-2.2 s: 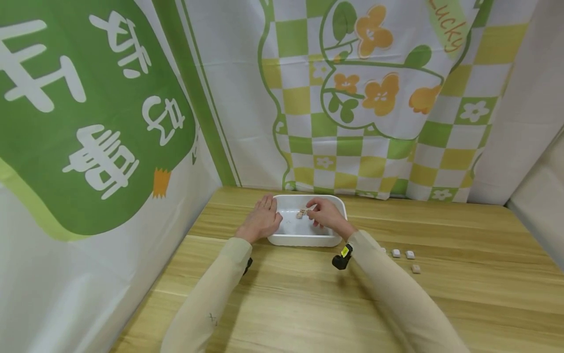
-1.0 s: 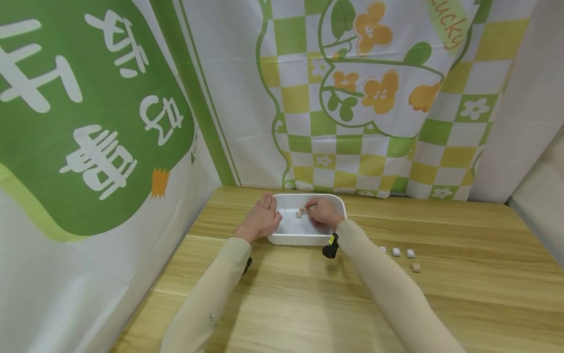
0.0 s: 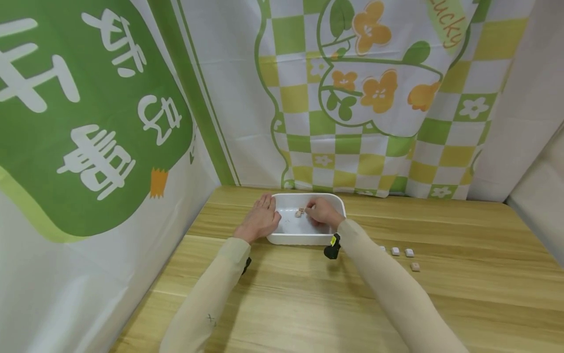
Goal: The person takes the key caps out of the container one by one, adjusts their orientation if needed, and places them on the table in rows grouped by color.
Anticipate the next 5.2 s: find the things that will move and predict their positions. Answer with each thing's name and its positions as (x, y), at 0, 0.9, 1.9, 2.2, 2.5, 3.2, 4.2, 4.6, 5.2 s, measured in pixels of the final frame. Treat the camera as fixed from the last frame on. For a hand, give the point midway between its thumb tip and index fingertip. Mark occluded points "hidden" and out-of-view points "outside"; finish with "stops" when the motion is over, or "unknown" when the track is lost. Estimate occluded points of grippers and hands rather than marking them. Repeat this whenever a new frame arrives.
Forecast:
beige key cap: (307, 209) (308, 205) (337, 214) (347, 221) (359, 226) (379, 240) (397, 257) (398, 262) (398, 262)
right hand: (298, 211) (299, 203) (325, 215) (335, 221) (345, 225) (367, 241) (384, 255) stops

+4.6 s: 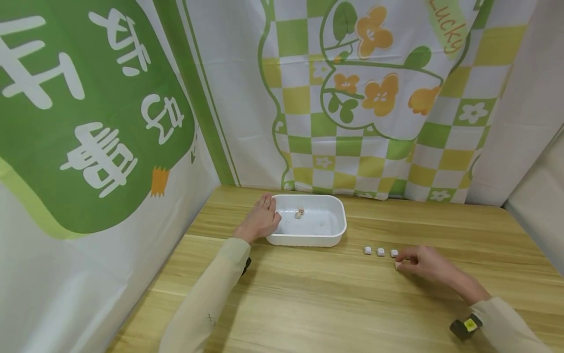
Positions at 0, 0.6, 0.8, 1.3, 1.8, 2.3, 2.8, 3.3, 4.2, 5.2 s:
right hand: (385, 262) (384, 261) (383, 258) (366, 245) (348, 236) (329, 222) (318, 217) (305, 216) (292, 215) (288, 213)

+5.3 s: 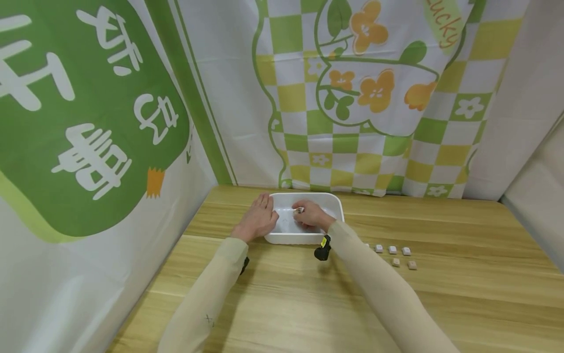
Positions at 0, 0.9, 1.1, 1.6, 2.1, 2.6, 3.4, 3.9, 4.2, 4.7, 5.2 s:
beige key cap: (296, 212) (297, 213) (297, 213) (299, 211) (304, 204) (320, 207) (351, 228) (368, 242) (374, 251) (378, 256) (378, 257)
right hand: (285, 212) (289, 216) (291, 217) (290, 214) (293, 207) (308, 209) (337, 231) (355, 245) (360, 253) (363, 257) (364, 256)

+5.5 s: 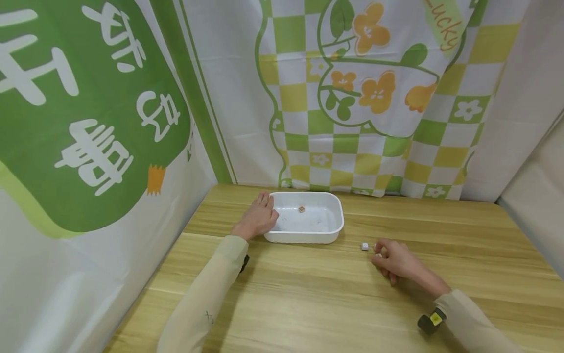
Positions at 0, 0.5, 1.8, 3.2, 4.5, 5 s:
right hand: (363, 254) (351, 240) (311, 213) (295, 208) stops

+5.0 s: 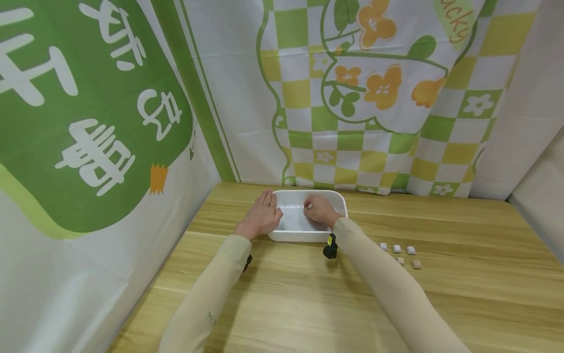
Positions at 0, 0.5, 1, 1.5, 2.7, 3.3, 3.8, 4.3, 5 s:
beige key cap: (308, 206) (308, 204) (312, 198) (324, 200) (353, 229) (364, 241) (368, 249) (370, 255) (371, 257)
right hand: (298, 209) (297, 205) (302, 195) (313, 201) (344, 230) (353, 240) (358, 248) (360, 254) (360, 253)

